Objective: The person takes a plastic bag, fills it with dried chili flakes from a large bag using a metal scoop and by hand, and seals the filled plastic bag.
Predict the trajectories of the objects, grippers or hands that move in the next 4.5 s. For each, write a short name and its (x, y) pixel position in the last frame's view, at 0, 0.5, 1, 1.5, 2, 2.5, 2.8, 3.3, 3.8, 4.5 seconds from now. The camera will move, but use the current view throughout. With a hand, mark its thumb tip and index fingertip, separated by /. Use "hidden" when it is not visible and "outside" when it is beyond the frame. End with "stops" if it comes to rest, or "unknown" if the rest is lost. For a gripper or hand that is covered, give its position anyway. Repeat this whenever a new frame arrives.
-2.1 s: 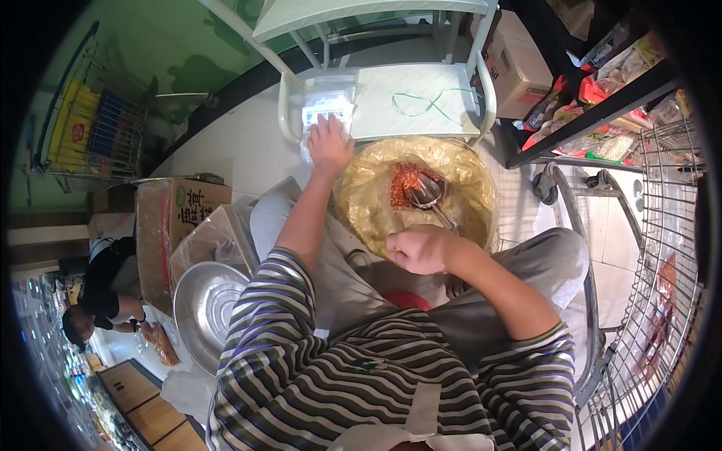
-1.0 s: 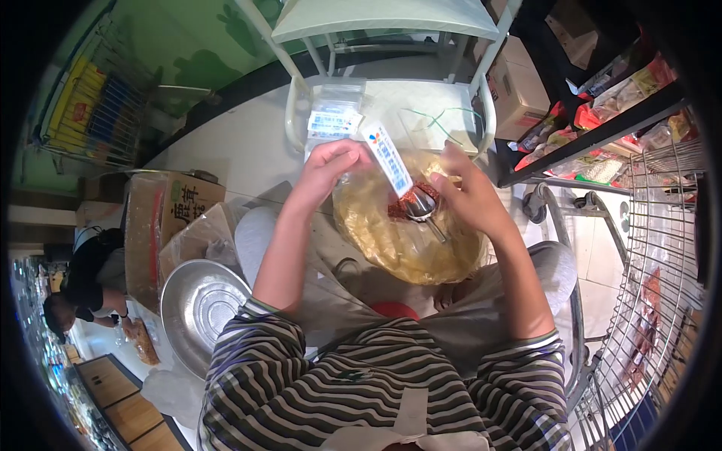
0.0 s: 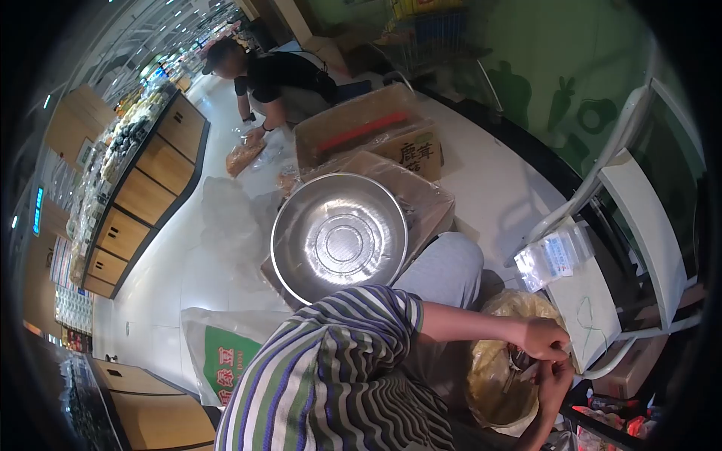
clear plastic bag with blue label: (530, 363) (524, 366) (529, 365) hidden hidden hidden hidden (537, 375) (530, 378) hidden
left hand: (559, 357)/(550, 350) (545, 351)/(539, 348) (533, 354)/(531, 351) (517, 370)/(520, 362) (521, 362)/(519, 357) (527, 361)/(555, 339) (514, 395)/(568, 360) (526, 390)/(560, 363) (519, 385)/(562, 355) (496, 391)/(532, 379)
right hand: (547, 353)/(544, 364) (545, 357)/(543, 372) (550, 362)/(549, 370) (531, 373)/(536, 359) (536, 355)/(540, 351) (537, 360)/(545, 351) (543, 366)/(543, 360) (541, 374)/(541, 369) (532, 389)/(537, 371) (489, 395)/(503, 377)

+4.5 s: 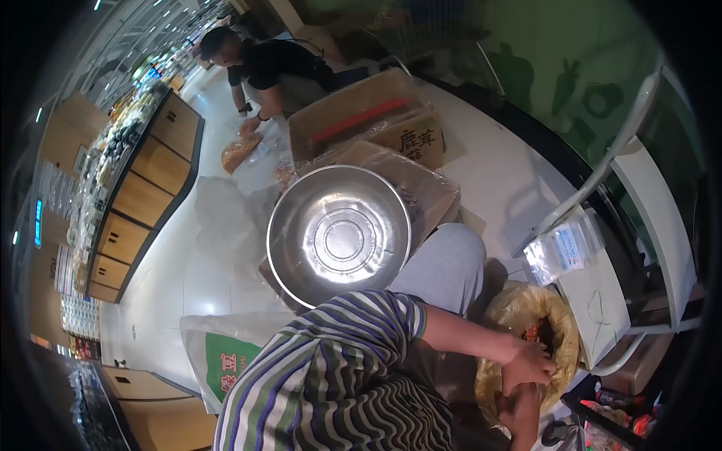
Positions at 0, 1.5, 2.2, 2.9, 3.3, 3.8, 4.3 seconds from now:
clear plastic bag with blue label: hidden (579, 356) (581, 364) (582, 361) (579, 359) (578, 362) (540, 333)
left hand: (505, 393)/(542, 380) (575, 329)/(572, 332) (567, 324)/(562, 326) (579, 319)/(576, 322) (577, 314)/(573, 317) (571, 341)/(565, 338) (524, 394)/(562, 381)
right hand: (498, 399)/(512, 380) (589, 389)/(590, 360) (595, 398)/(591, 369) (606, 399)/(593, 361) (607, 399)/(593, 359) (598, 389)/(584, 354) (579, 383)/(570, 360)

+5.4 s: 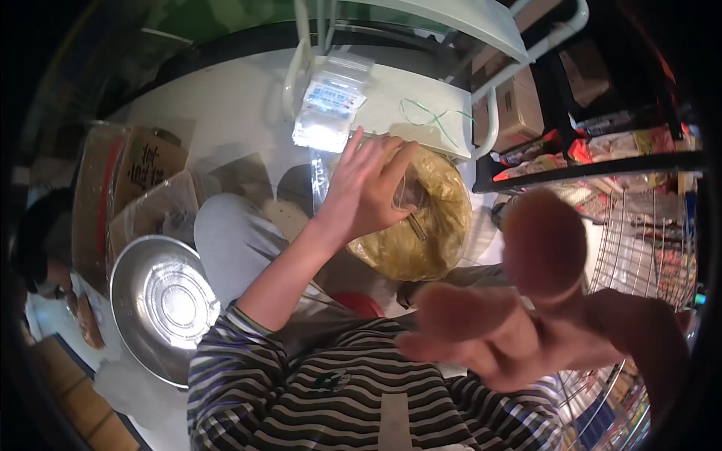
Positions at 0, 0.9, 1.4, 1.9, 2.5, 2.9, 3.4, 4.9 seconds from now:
clear plastic bag with blue label: (344, 186) (337, 189) (395, 168) (435, 236) (445, 327) (380, 323) (375, 260) (329, 209)
left hand: (409, 209)/(413, 144) (410, 211)/(410, 148) (409, 187)/(408, 128) (444, 260)/(467, 196) (435, 332)/(465, 298) (426, 340)/(429, 307) (436, 302)/(456, 235) (398, 236)/(399, 203)
right hand: (461, 397)/(417, 376) (459, 364)/(436, 352) (581, 435)/(551, 444) (509, 284)/(513, 264) (439, 337)/(455, 309) (416, 339)/(416, 313) (440, 287)/(447, 240) (400, 227)/(394, 208)

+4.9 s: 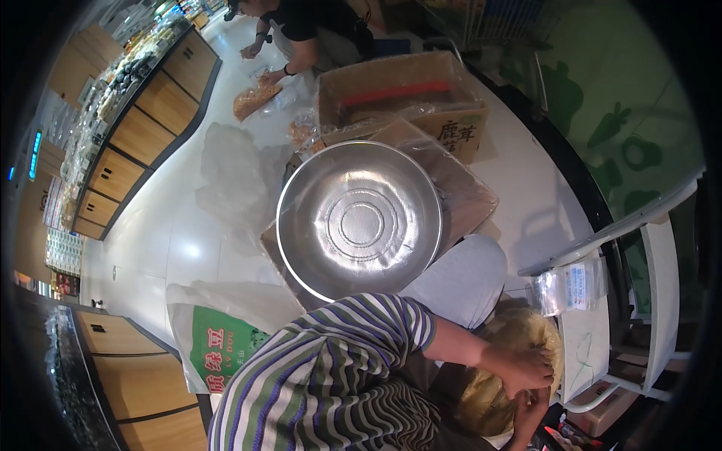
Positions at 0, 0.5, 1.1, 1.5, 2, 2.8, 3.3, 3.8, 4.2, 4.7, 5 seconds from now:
left hand: (514, 393)/(538, 382) (506, 397)/(533, 387) (502, 399)/(532, 386) (501, 398)/(531, 385) (497, 397)/(531, 384) (497, 397)/(530, 384) (498, 396)/(527, 385) (497, 396)/(529, 385) (497, 395)/(526, 387) (499, 394)/(525, 386) (518, 381)/(539, 369)
right hand: (524, 392)/(534, 381) (517, 395)/(530, 383) (511, 394)/(527, 383) (511, 393)/(526, 383) (508, 392)/(522, 383) (509, 391)/(519, 383) (511, 390)/(519, 384) (511, 392)/(518, 384) (510, 392)/(516, 386) (515, 390)/(518, 382) (531, 397)/(533, 391)

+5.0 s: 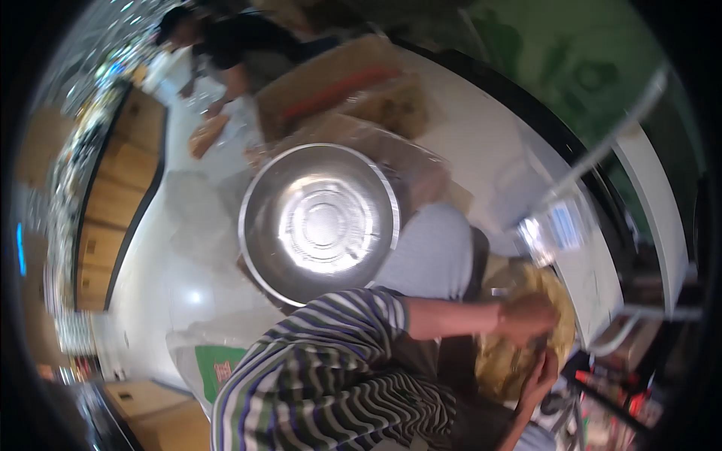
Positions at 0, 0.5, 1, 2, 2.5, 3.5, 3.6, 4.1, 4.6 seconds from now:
clear plastic bag with blue label: (510, 291) (555, 286) (554, 292) (575, 313) (534, 302) (538, 324) (543, 328) (562, 349) (579, 324)
metal scoop: hidden (529, 328) (526, 330) (532, 344) (539, 371) (566, 371) (570, 370) (590, 397) (544, 358)
left hand: (523, 342)/(542, 324) (551, 301)/(567, 266) (545, 303)/(565, 272) (562, 329)/(595, 297) (525, 331)/(555, 317) (535, 361)/(563, 338) (537, 365)/(567, 338) (549, 367)/(582, 337) (566, 337)/(596, 318)
right hand: (543, 355)/(544, 347) (519, 347)/(527, 350) (522, 343)/(525, 341) (524, 364)/(524, 367) (529, 399)/(529, 400) (586, 397)/(584, 395) (592, 394)/(587, 391) (610, 430)/(607, 422) (558, 370)/(553, 366)

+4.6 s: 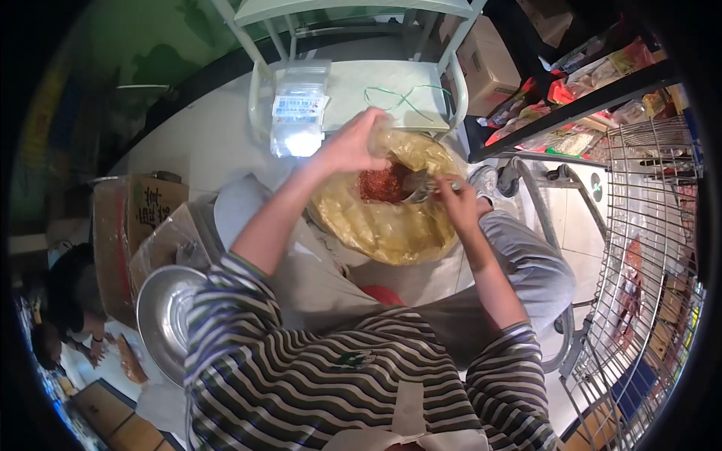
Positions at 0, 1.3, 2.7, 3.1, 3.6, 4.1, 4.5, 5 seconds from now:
clear plastic bag with blue label: (381, 142) (351, 146) (362, 159) (357, 158) (348, 170) (371, 177) (388, 170) (394, 164)
metal scoop: (419, 186) (384, 188) (414, 195) (412, 194) (414, 189) (414, 177) (423, 157) (447, 144)
left hand: (385, 164)/(390, 116) (362, 162)/(349, 115) (357, 173)/(373, 133) (353, 175)/(370, 135) (356, 175)/(374, 140) (386, 191)/(389, 148) (404, 190)/(400, 145) (403, 186)/(395, 140)
right hand: (442, 176)/(437, 178) (393, 190)/(397, 190) (431, 226)/(435, 225) (430, 226)/(433, 226) (442, 217)/(447, 218) (465, 192)/(461, 171) (489, 141)/(482, 143) (529, 123)/(518, 127)

